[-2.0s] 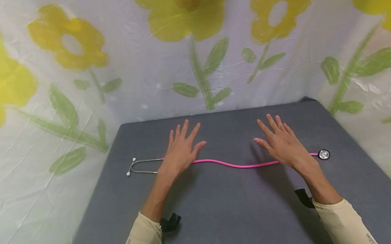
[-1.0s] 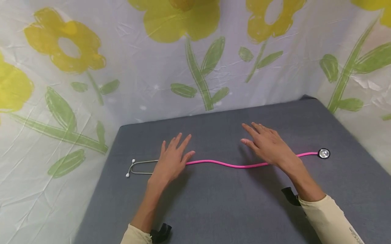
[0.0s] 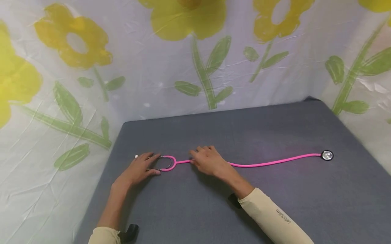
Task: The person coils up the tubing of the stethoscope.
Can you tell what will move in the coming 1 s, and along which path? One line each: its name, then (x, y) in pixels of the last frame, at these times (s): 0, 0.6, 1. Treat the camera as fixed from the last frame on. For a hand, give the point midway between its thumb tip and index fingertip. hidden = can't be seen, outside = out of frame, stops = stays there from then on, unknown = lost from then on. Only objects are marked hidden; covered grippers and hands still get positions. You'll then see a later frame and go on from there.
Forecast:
pink stethoscope: (232, 165) (234, 164) (217, 108)
left hand: (157, 162) (154, 155) (178, 130)
right hand: (188, 158) (196, 156) (217, 112)

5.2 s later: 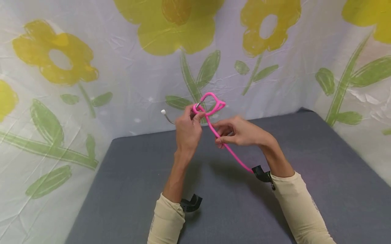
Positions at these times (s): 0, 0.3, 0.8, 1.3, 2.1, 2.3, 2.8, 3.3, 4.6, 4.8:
pink stethoscope: (208, 117) (203, 116) (224, 118) (229, 121) (233, 128) (228, 123) (211, 113) (213, 115) (231, 134) (233, 135)
left hand: (200, 110) (195, 112) (214, 119) (220, 121) (228, 136) (224, 128) (208, 116) (208, 119) (223, 142) (225, 143)
right hand: (210, 136) (212, 139) (224, 111) (232, 107) (235, 110) (231, 115) (219, 133) (218, 141) (232, 125) (234, 124)

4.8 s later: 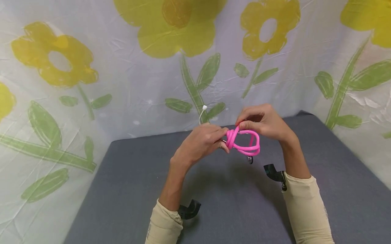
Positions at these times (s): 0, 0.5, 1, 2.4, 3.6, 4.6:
pink stethoscope: (233, 138) (228, 132) (211, 114) (232, 138) (174, 108) (225, 147)
left hand: (225, 146) (222, 139) (209, 123) (221, 147) (178, 115) (220, 157)
right hand: (234, 127) (227, 125) (217, 138) (230, 127) (212, 141) (203, 138)

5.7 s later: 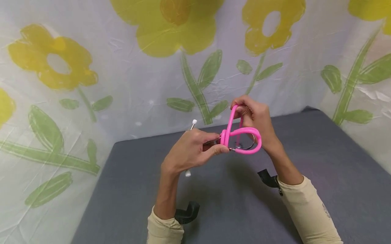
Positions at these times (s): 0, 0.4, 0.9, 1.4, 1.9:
pink stethoscope: (226, 138) (222, 136) (210, 118) (204, 112) (214, 123)
left hand: (218, 152) (216, 151) (209, 131) (203, 122) (211, 135)
right hand: (231, 108) (226, 110) (218, 130) (219, 141) (227, 126)

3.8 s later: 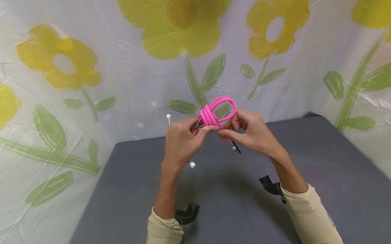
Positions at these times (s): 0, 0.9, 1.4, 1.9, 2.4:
pink stethoscope: (208, 117) (215, 120) (223, 122) (224, 120) (233, 125)
left hand: (205, 130) (209, 134) (215, 134) (215, 131) (222, 133)
right hand: (224, 132) (222, 122) (235, 110) (233, 112) (235, 117)

